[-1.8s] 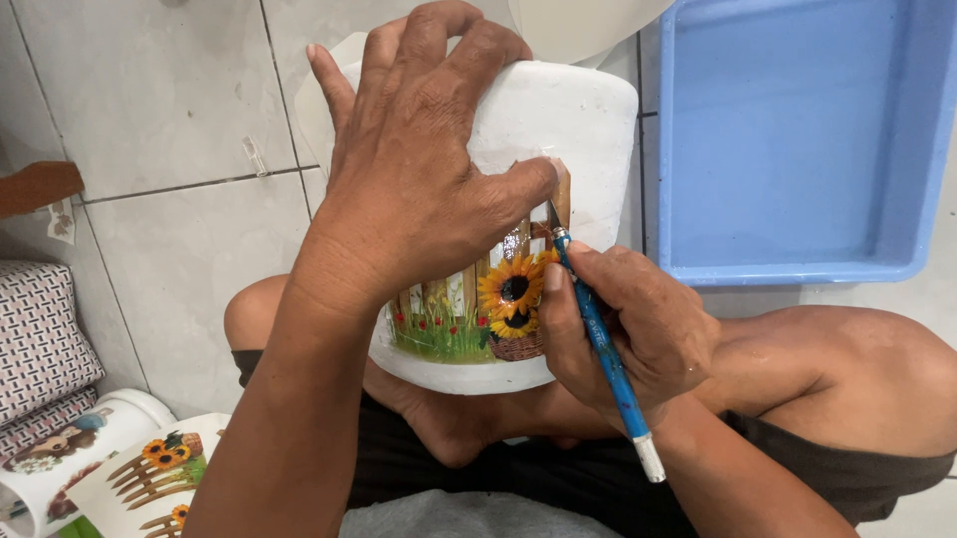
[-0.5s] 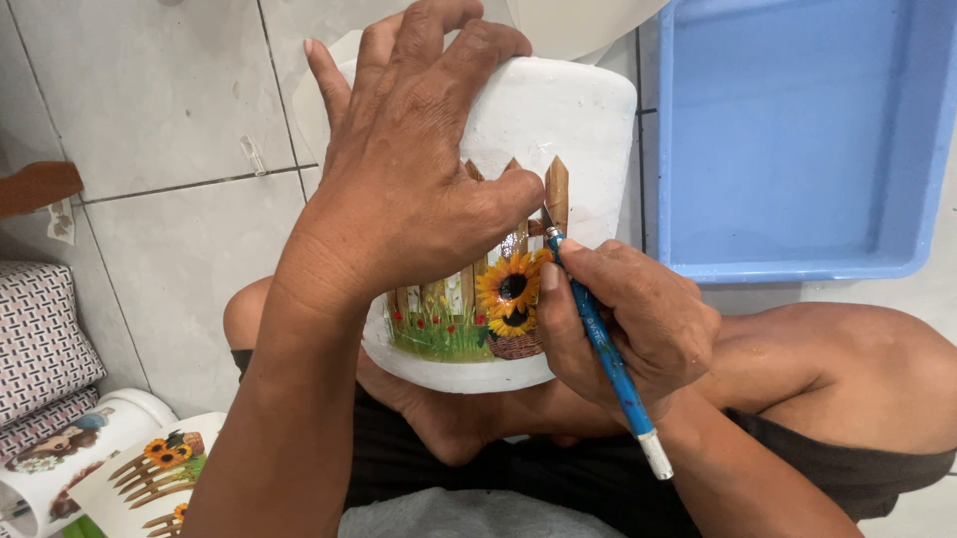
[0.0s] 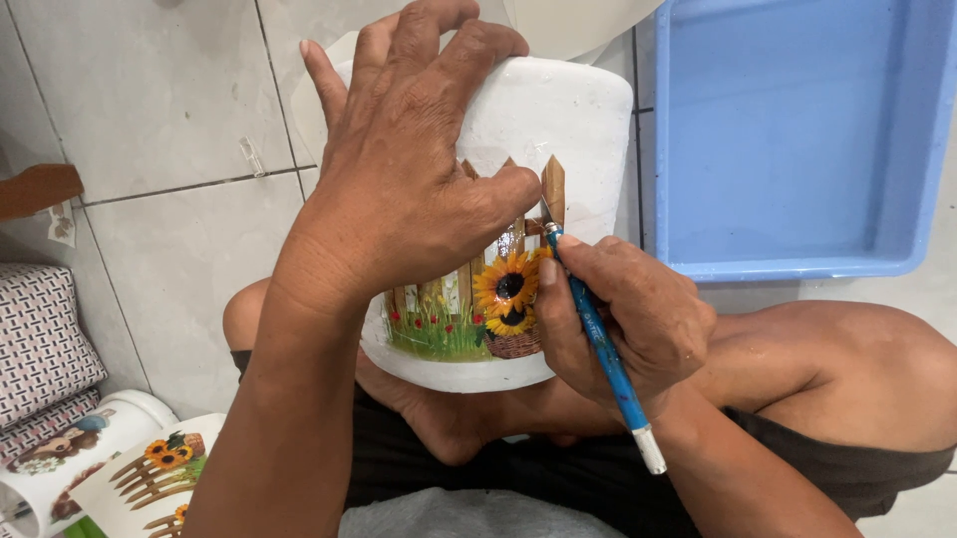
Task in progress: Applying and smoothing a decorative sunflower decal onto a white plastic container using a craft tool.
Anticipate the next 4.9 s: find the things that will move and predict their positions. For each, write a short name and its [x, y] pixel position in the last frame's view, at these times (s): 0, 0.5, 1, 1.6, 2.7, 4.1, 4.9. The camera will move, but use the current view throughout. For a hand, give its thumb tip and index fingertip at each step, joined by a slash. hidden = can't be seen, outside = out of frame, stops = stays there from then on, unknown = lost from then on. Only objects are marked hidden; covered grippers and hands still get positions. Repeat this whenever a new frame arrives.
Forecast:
blue craft knife: [601, 342] [605, 342] [613, 362] [607, 356] [615, 367] [725, 211] [710, 218]
left hand: [525, 188]/[516, 73] [530, 182]/[515, 70] [516, 209]/[512, 66] [514, 199]/[516, 72] [512, 200]/[514, 75] [513, 211]/[512, 73] [511, 208]/[510, 71]
right hand: [551, 263]/[563, 246] [555, 265]/[569, 251] [562, 281]/[572, 272] [553, 276]/[564, 269] [560, 287]/[570, 278] [626, 227]/[627, 204] [607, 230]/[607, 205]

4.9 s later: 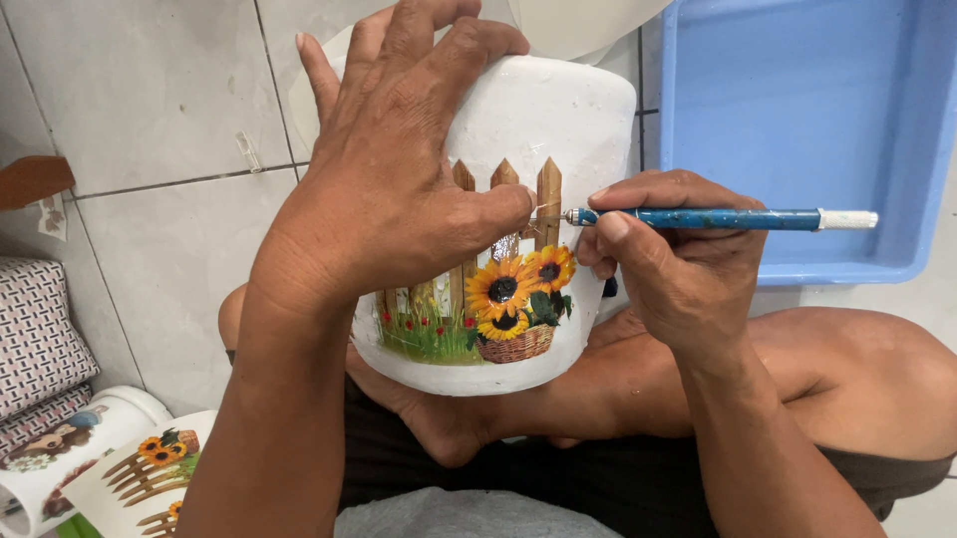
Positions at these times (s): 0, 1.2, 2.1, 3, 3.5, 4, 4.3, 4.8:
blue craft knife: [712, 218] [721, 213] [717, 216] [720, 214] [719, 212] [718, 210] [732, 259] [708, 270]
left hand: [511, 205]/[513, 66] [515, 208]/[517, 65] [519, 196]/[517, 64] [518, 194]/[514, 65] [509, 202]/[514, 62] [510, 210]/[519, 66] [518, 210]/[517, 63] [545, 193]/[519, 63]
right hand: [608, 229]/[609, 204] [628, 219]/[621, 200] [619, 221]/[617, 200] [623, 224]/[616, 204] [625, 219]/[622, 197] [623, 217]/[619, 196] [635, 235]/[652, 210] [623, 239]/[626, 235]

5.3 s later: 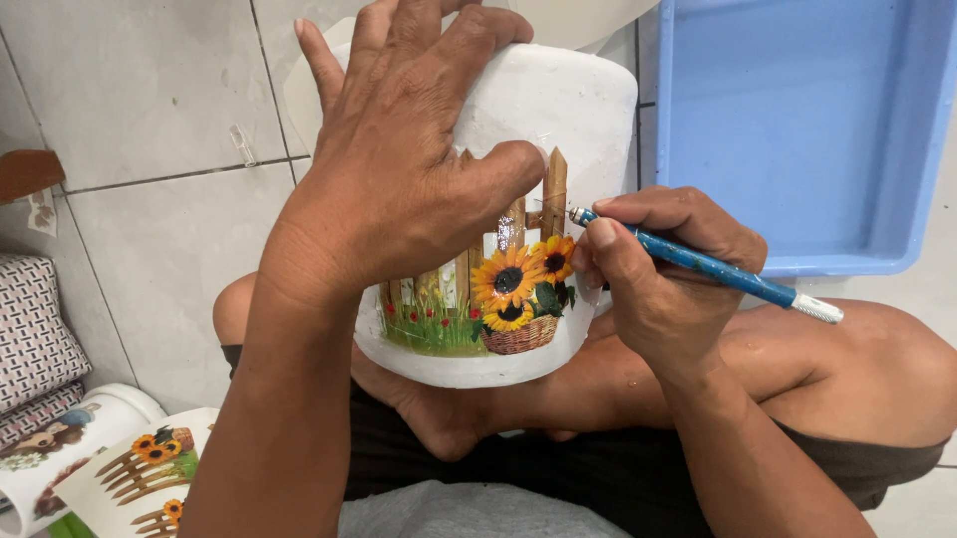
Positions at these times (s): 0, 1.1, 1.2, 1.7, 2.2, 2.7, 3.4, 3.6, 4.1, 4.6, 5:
blue craft knife: [694, 260] [702, 261] [702, 262] [688, 327] [641, 332] [628, 337] [586, 355] [585, 357] [594, 366] [710, 305] [673, 322]
left hand: [529, 168]/[516, 50] [531, 180]/[518, 49] [529, 183]/[518, 51] [524, 195]/[519, 55] [526, 193]/[523, 58] [527, 196]/[522, 55] [526, 203]/[521, 53] [521, 199]/[519, 54] [521, 197]/[519, 53] [521, 186]/[516, 58] [520, 187]/[517, 53]
right hand: [598, 228]/[611, 219] [605, 232]/[614, 224] [605, 232]/[615, 224] [598, 252]/[625, 247] [570, 247]/[593, 245] [563, 249]/[585, 246] [543, 258]/[554, 261] [545, 259]/[557, 263] [550, 268]/[563, 276] [610, 251]/[631, 237] [576, 261]/[591, 246]

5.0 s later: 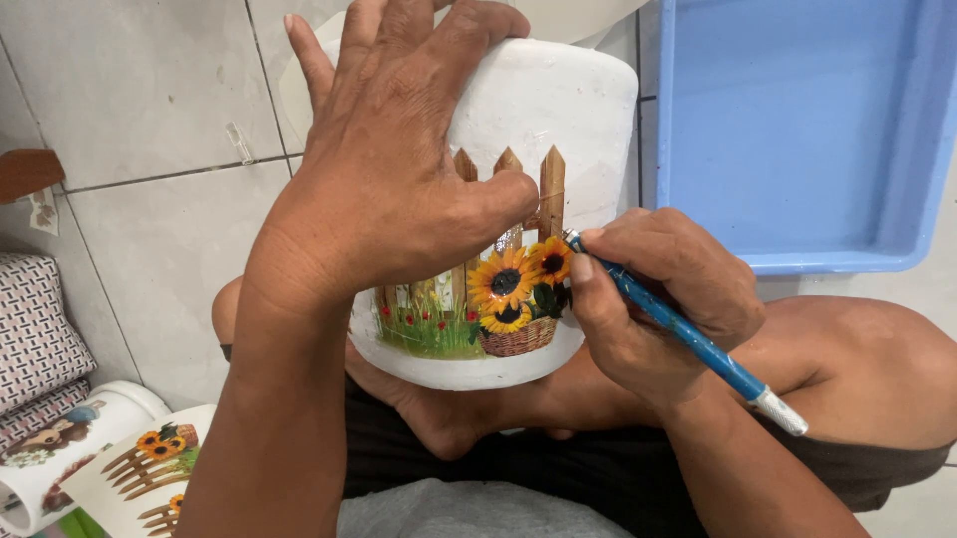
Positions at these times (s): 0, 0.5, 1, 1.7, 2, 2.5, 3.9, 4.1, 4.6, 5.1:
white pot with sunflower decals: [481, 214] [482, 214] [483, 215] [483, 216] [484, 217] [481, 229] [488, 310] stops
blue craft knife: [676, 324] [663, 326] [667, 322] [665, 301] [671, 287] [682, 260] [790, 98] [789, 118] [806, 86] [802, 73]
left hand: [518, 186]/[515, 47] [517, 188]/[517, 45] [522, 182]/[517, 44] [507, 168]/[514, 40] [510, 166]/[514, 45] [511, 152]/[520, 49] [631, 28]/outside [644, 57]/[637, 46] outside outside
right hand: [576, 261]/[592, 247] [568, 261]/[583, 246] [570, 256]/[586, 241] [575, 237]/[588, 227] [578, 220]/[591, 209] [580, 200]/[599, 177] [732, 60]/[708, 47] [719, 87]/[699, 50] [748, 38]/[733, 18] [745, 10]/outside

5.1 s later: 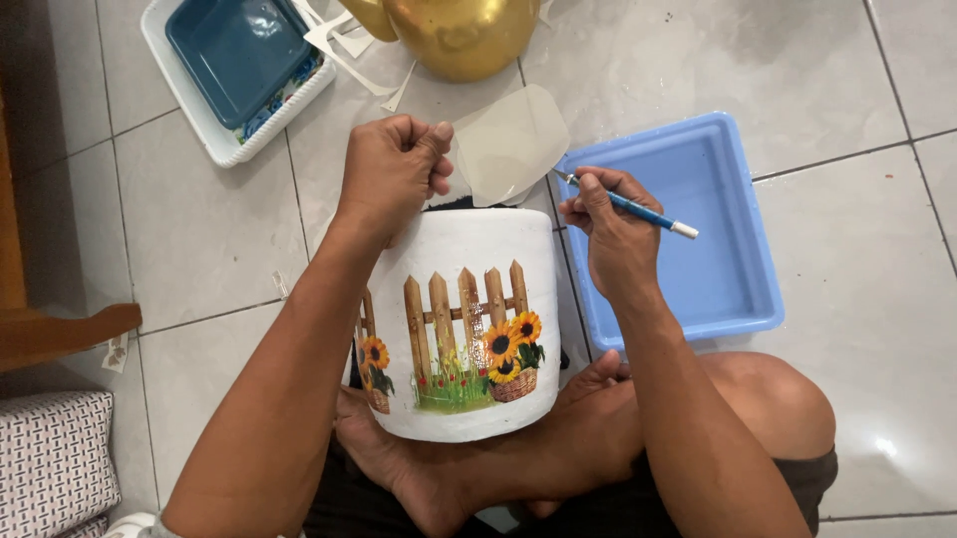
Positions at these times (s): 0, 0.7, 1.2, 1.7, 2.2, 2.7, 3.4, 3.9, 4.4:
white pot with sunflower decals: [459, 324] [449, 318] [448, 308] stops
blue craft knife: [628, 205] [586, 227] [542, 227] stops
left hand: [443, 129]/[449, 148] [383, 106]/[408, 147] [384, 102]/[393, 138] [478, 254]/[430, 210] [482, 255]/[435, 206] [481, 255]/[432, 207] [483, 276]/[434, 206] [478, 270]/[432, 203] [475, 267]/[425, 205]
right hand: [587, 176]/[579, 172] [551, 192]/[533, 183] [474, 262]/[516, 177] [488, 282]/[523, 175] [479, 290]/[520, 171] stops

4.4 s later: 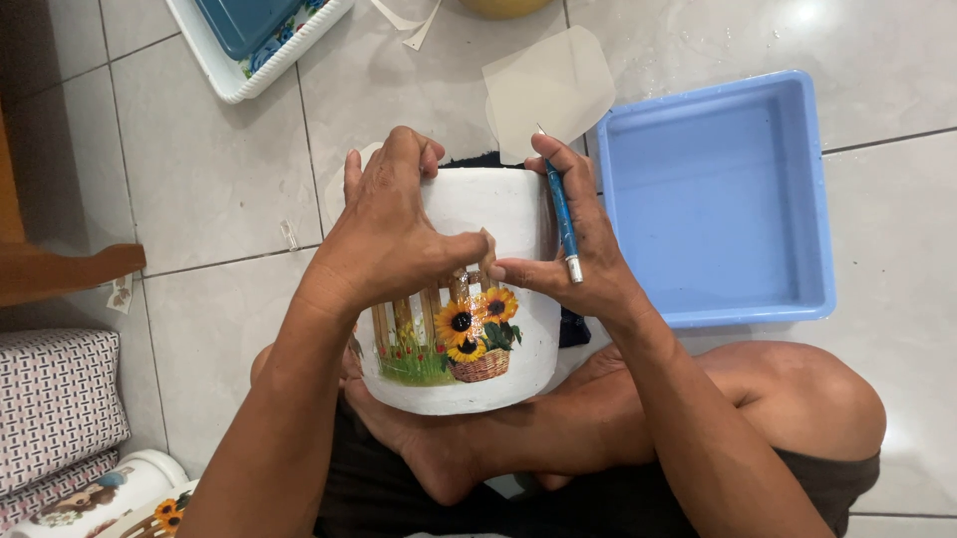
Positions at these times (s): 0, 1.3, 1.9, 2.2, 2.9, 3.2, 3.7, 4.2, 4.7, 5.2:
white pot with sunflower decals: [453, 291] [444, 289] [450, 279] [448, 282] [462, 272] [463, 272] [463, 270] [471, 266] [469, 274] [463, 280]
blue craft knife: [562, 209] [576, 203] [589, 190] [584, 191] [590, 178] [589, 177] [591, 172] [597, 170] [598, 175] [596, 183]
left hand: [482, 250]/[427, 180] [257, 241]/[257, 224] [193, 392]/[194, 392] [200, 374]/[215, 381] [209, 281]/[233, 287] [291, 278]/[307, 252] [281, 275]/[320, 247] [227, 312]/[276, 241] [306, 298]/[278, 252] [449, 203]/[427, 114]
right hand: [491, 275]/[535, 143] [532, 220]/[542, 143] [556, 201]/[556, 132] [548, 200]/[549, 131] [565, 177]/[561, 124] [564, 177]/[562, 122] [570, 176]/[564, 122] [578, 168]/[568, 123] [581, 174]/[572, 128] [573, 176]/[572, 127]

